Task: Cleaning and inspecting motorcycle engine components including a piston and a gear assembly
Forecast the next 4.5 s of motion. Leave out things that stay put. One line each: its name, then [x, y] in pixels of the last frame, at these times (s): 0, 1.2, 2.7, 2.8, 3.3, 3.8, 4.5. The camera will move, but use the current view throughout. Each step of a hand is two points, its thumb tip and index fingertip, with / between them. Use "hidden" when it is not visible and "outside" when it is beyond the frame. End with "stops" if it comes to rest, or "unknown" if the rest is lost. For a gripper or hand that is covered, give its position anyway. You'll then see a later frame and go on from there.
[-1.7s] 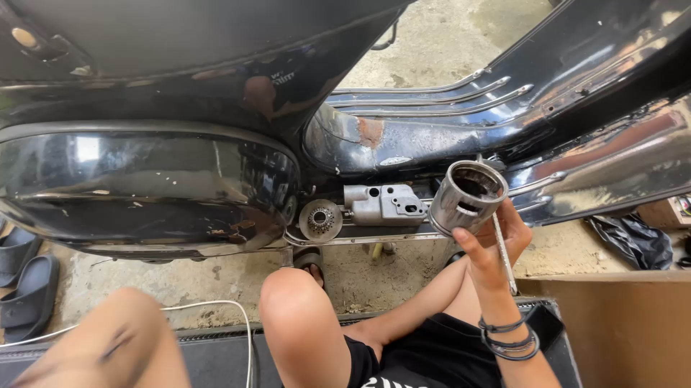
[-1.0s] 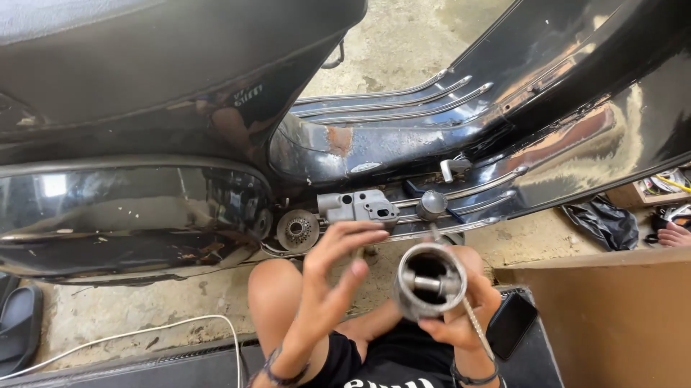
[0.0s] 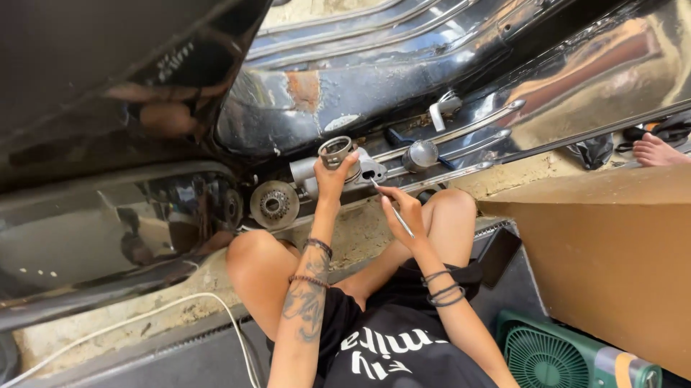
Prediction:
hollow metal piston with side ports: [339, 158] [345, 157] [348, 159] [348, 160] [349, 159] [336, 161] [370, 175]
thin metal rod tool: [393, 208] [389, 209] [395, 170] [389, 170] [395, 171] stops
small dark blue brush: [422, 152] [422, 152] [422, 152] [422, 152] [422, 152] [445, 147] [461, 201]
left hand: [363, 156]/[347, 148] [366, 157]/[346, 148] [371, 162]/[349, 150] [370, 163]/[349, 151] [370, 161]/[350, 150] [356, 154]/[341, 149] [356, 142]/[361, 148]
right hand: [383, 197]/[377, 190] [390, 197]/[387, 188] [398, 175]/[393, 165] [394, 175]/[389, 167] [422, 184]/[412, 175] [453, 164]/[455, 154] [435, 193]/[437, 197]

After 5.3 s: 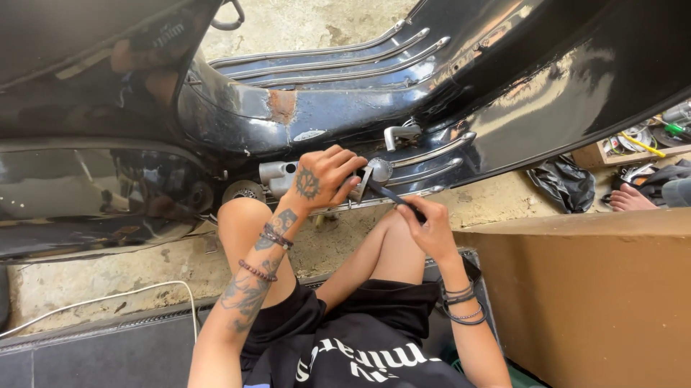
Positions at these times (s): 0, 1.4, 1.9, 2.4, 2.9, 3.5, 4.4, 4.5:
hollow metal piston with side ports: [358, 181] [317, 195] [324, 203] [311, 195] [334, 220] [325, 205] [315, 202] [317, 204]
small dark blue brush: [391, 196] [399, 205] [368, 207] [385, 214] [368, 212] [364, 219] [362, 228] [358, 229]
left hand: [358, 178]/[363, 164] [307, 173]/[312, 185] [311, 185]/[328, 183] [328, 200]/[313, 167] [315, 197]/[347, 211] [317, 209]/[323, 183] [315, 213]/[314, 177] [314, 212]/[315, 178]
right hand: [394, 210]/[392, 207] [383, 203]/[383, 209] [379, 209]/[377, 223] [364, 232]/[372, 209] [339, 226]/[345, 220] [366, 224]/[363, 223] [365, 232]/[364, 232] [363, 232]/[361, 232]

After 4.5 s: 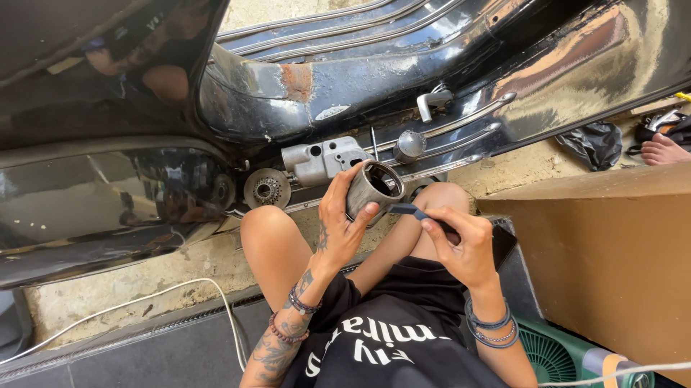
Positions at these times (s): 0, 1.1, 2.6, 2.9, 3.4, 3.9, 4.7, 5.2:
hollow metal piston with side ports: [375, 193] [366, 193] [371, 210] [389, 224] [392, 221] [413, 260] [369, 237] [362, 231]
small dark blue brush: [423, 217] [431, 209] [428, 219] [440, 224] [437, 226] [442, 230] [365, 206] [359, 201]
left hand: [376, 203]/[367, 164] [360, 192]/[357, 172] [376, 222]/[371, 195] [395, 244]/[394, 206] [401, 241]/[393, 200] [412, 286]/[419, 244] [357, 234]/[360, 231] [349, 227]/[349, 226]
right hand: [425, 218]/[422, 219] [446, 200]/[426, 206] [404, 215]/[422, 217] [421, 218]/[440, 224] [448, 232]/[432, 230] [429, 238]/[432, 232] [475, 290]/[488, 276] [503, 272]/[514, 255]

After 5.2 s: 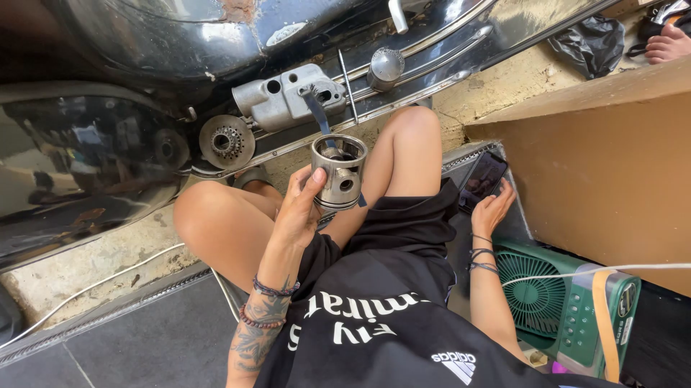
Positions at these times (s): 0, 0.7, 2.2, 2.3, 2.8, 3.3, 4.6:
hollow metal piston with side ports: [337, 171] [335, 171] [334, 173] [335, 172] [338, 172] [339, 172] [350, 180]
small dark blue brush: [328, 137] [327, 137] [327, 141] [328, 140] [330, 139] [334, 142] [345, 144]
left hand: [320, 169]/[322, 168] [317, 166]/[318, 167] [316, 168]/[318, 170] [316, 168]/[318, 170] [320, 167]/[322, 169] [322, 164]/[324, 168] [338, 173]/[340, 176]
right hand: [493, 198]/[504, 179] [485, 194]/[493, 180] [477, 191]/[479, 174] [480, 194]/[481, 177] [476, 197]/[479, 180] [475, 225]/[487, 206] [407, 158]/[385, 146]

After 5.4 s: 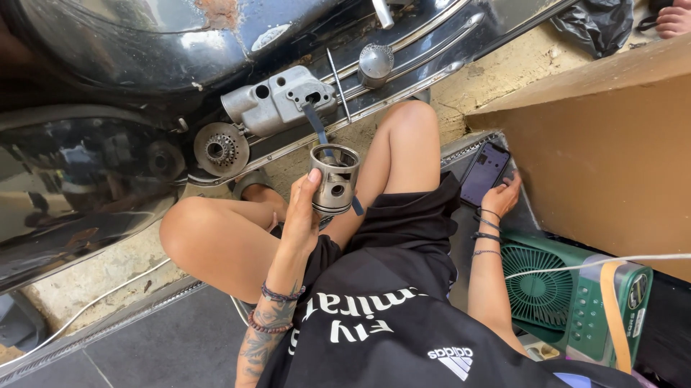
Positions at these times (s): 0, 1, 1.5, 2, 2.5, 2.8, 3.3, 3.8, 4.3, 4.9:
hollow metal piston with side ports: [333, 179] [343, 186] [330, 186] [331, 181] [331, 182] [346, 191] [329, 188] [305, 178] [314, 178] [325, 180]
small dark blue brush: [327, 149] [338, 153] [319, 147] [321, 145] [323, 147] [336, 150] [368, 155] [367, 190] [376, 172] [384, 169]
left hand: [320, 168]/[331, 169] [334, 174]/[348, 183] [325, 179]/[329, 177] [332, 171]/[336, 172] [328, 172]/[333, 173] [350, 188]/[347, 188] [322, 181]/[325, 177] [291, 176]/[306, 181] [300, 174]/[309, 183] [314, 176]/[324, 183]
right hand: [504, 186]/[514, 169] [482, 177]/[488, 174] [354, 176]/[348, 149] [482, 217]/[491, 201] [477, 217]/[480, 199] [433, 173]/[424, 163] [371, 183]/[362, 176] [376, 178]/[377, 193] [385, 169]/[383, 182] [396, 164]/[389, 179]

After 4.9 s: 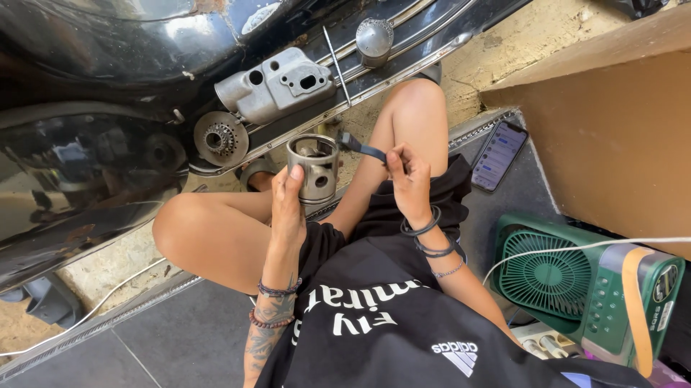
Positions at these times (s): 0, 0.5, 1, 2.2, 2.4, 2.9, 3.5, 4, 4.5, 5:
hollow metal piston with side ports: [313, 168] [332, 182] [318, 176] [314, 184] [312, 183] [313, 183] [315, 182] stops
small dark blue brush: [377, 154] [327, 157] [315, 159] [313, 167] [311, 168] [312, 168] [314, 167] stops
left hand: [300, 165]/[313, 171] [328, 179]/[334, 179] [308, 173]/[314, 169] [312, 178]/[324, 180] [311, 176]/[324, 180] [311, 174]/[326, 183] [311, 173]/[323, 177] [311, 172]/[322, 172] [312, 172]/[321, 170] [306, 171]/[312, 171]
right hand: [389, 149]/[383, 164] [433, 153]/[430, 148] [480, 176]/[510, 171] [490, 188]/[519, 170] [490, 186]/[521, 171] [510, 174]/[523, 173] [508, 173]/[519, 174] [484, 184]/[514, 177] [501, 177]/[516, 176] [485, 184]/[515, 176]

